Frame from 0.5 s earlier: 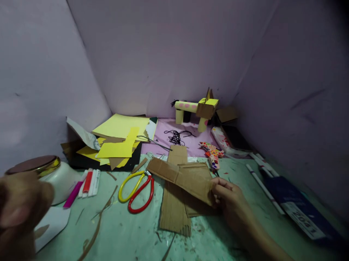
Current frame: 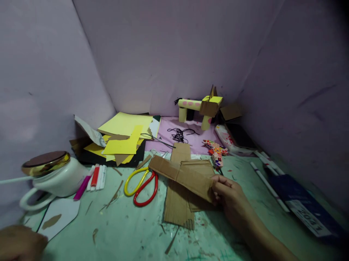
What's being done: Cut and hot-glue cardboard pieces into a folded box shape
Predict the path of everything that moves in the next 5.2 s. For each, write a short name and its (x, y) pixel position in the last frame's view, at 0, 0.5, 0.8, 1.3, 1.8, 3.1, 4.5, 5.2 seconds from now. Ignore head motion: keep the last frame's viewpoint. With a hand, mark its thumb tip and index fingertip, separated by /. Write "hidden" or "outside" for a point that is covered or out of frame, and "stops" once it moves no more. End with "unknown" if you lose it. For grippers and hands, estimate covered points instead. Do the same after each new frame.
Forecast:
long creased cardboard strip: (183, 178) (182, 179) (181, 178) (180, 177) (169, 171) stops
scrap of clear packing tape: hidden (128, 243) (124, 218) (116, 194) (165, 183) (166, 177) (171, 201) hidden
right hand: (210, 187)/(211, 189) (208, 192)/(210, 192) (208, 191)/(208, 191) (206, 188)/(206, 188) (183, 170)/(176, 180) (172, 190)/(178, 193) (164, 208)/(173, 214) (205, 155)/(211, 156)

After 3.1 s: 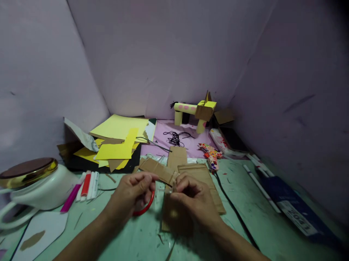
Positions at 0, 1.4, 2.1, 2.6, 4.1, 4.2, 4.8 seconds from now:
long creased cardboard strip: (162, 173) (162, 173) (162, 173) (162, 173) (171, 179) (172, 178) (168, 162)
square cardboard piece: (203, 181) (203, 181) (203, 181) (203, 181) (203, 181) (203, 181) (202, 190)
scrap of clear packing tape: (164, 183) (170, 209) hidden hidden hidden hidden hidden
left hand: (157, 177)/(157, 182) (176, 209)/(162, 212) unknown
right hand: (171, 197)/(177, 200) (162, 217)/(172, 222) (203, 160)/(209, 161) (156, 245)/(155, 222) unknown

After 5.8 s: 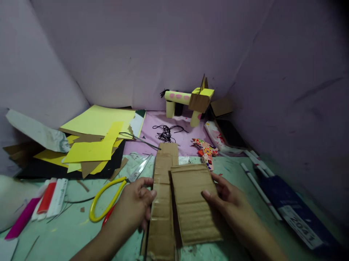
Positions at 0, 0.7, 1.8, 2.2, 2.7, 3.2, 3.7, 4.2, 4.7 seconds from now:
long creased cardboard strip: (162, 203) (168, 205) (167, 203) (163, 197) (162, 201) (212, 162) (205, 156) (209, 150) (207, 155)
square cardboard piece: (195, 202) (201, 210) (199, 217) (207, 202) (197, 219) stops
wide plain cardboard strip: (171, 154) (171, 154) (171, 154) (171, 154) (171, 154) (169, 178) (135, 146) (128, 154) (128, 154)
left hand: (161, 189)/(157, 186) (162, 219)/(167, 191) (163, 212)/(167, 187) (157, 206)/(167, 178) (154, 204)/(151, 175) (163, 208)/(158, 181) (120, 151)/(115, 138) (183, 257)/(180, 205) outside
right hand: (203, 188)/(201, 172) (210, 193)/(210, 183) (210, 211)/(213, 193) (226, 202)/(222, 194) (171, 217)/(169, 200) (209, 181)/(212, 177) (205, 182)/(205, 176) (201, 179)/(203, 176) (199, 180)/(201, 176)

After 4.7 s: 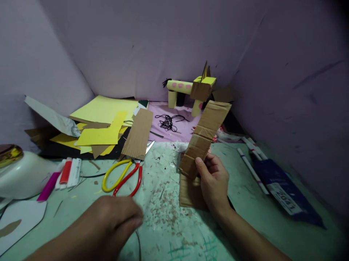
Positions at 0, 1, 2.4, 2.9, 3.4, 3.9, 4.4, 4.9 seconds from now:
long creased cardboard strip: (204, 138) (209, 134) (158, 192) (158, 193) (155, 197) (154, 199) (157, 204) (157, 207)
square cardboard piece: (192, 190) (192, 190) (197, 177) (184, 183) (181, 188) (185, 189) stops
left hand: (143, 222)/(145, 229) (136, 206)/(146, 195) (158, 174)/(152, 181) (156, 175)/(153, 179) (148, 182)/(143, 190) (147, 187)/(141, 195) (157, 183)/(165, 164) (158, 183)/(165, 164)
right hand: (196, 158)/(198, 156) (200, 158)/(201, 157) (184, 175)/(179, 158) (180, 192)/(178, 172) (173, 182)/(171, 164) (178, 157)/(173, 158) (172, 159)/(172, 159) (172, 157)/(172, 159)

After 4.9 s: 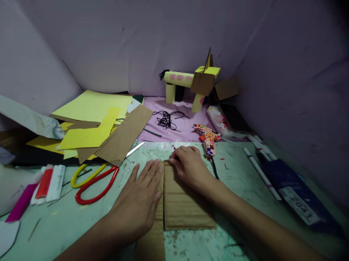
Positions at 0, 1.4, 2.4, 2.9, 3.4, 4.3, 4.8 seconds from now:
long creased cardboard strip: (156, 221) (152, 232) (152, 235) (152, 230) (153, 229) (155, 240) (155, 239)
square cardboard piece: (187, 197) (185, 205) (185, 198) stops
left hand: (156, 191)/(163, 169) (159, 191)/(164, 166) (159, 183)/(158, 156) (149, 218)/(156, 178) (148, 226)/(155, 177) (158, 219)/(161, 180) (157, 218)/(161, 181)
right hand: (172, 160)/(172, 161) (167, 169)/(164, 167) (159, 188)/(164, 163) (158, 191)/(160, 166) (175, 178)/(172, 163) (172, 182)/(171, 163) (172, 182)/(170, 163)

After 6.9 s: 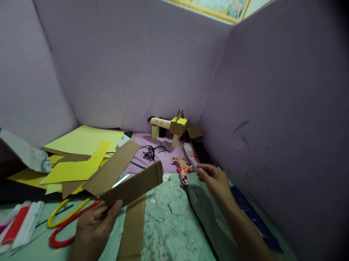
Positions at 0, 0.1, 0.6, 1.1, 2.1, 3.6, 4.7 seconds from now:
square cardboard piece: (134, 185) (141, 190) (143, 191) (139, 180) (141, 183) stops
colorful patterned hot glue gun: (183, 168) (183, 167) (188, 156) (184, 183) (167, 210) (170, 209) (170, 206)
left hand: (122, 203)/(119, 217) (127, 208)/(127, 212) (131, 202)/(139, 196) (121, 198)/(128, 188) (118, 204)/(131, 189) (118, 204)/(129, 190) (121, 201)/(129, 190)
right hand: (196, 166)/(196, 172) (184, 172)/(192, 181) (184, 170)/(186, 172) (184, 207)/(177, 214) (170, 231)/(178, 241) (171, 227)/(179, 237) (170, 224)/(169, 225)

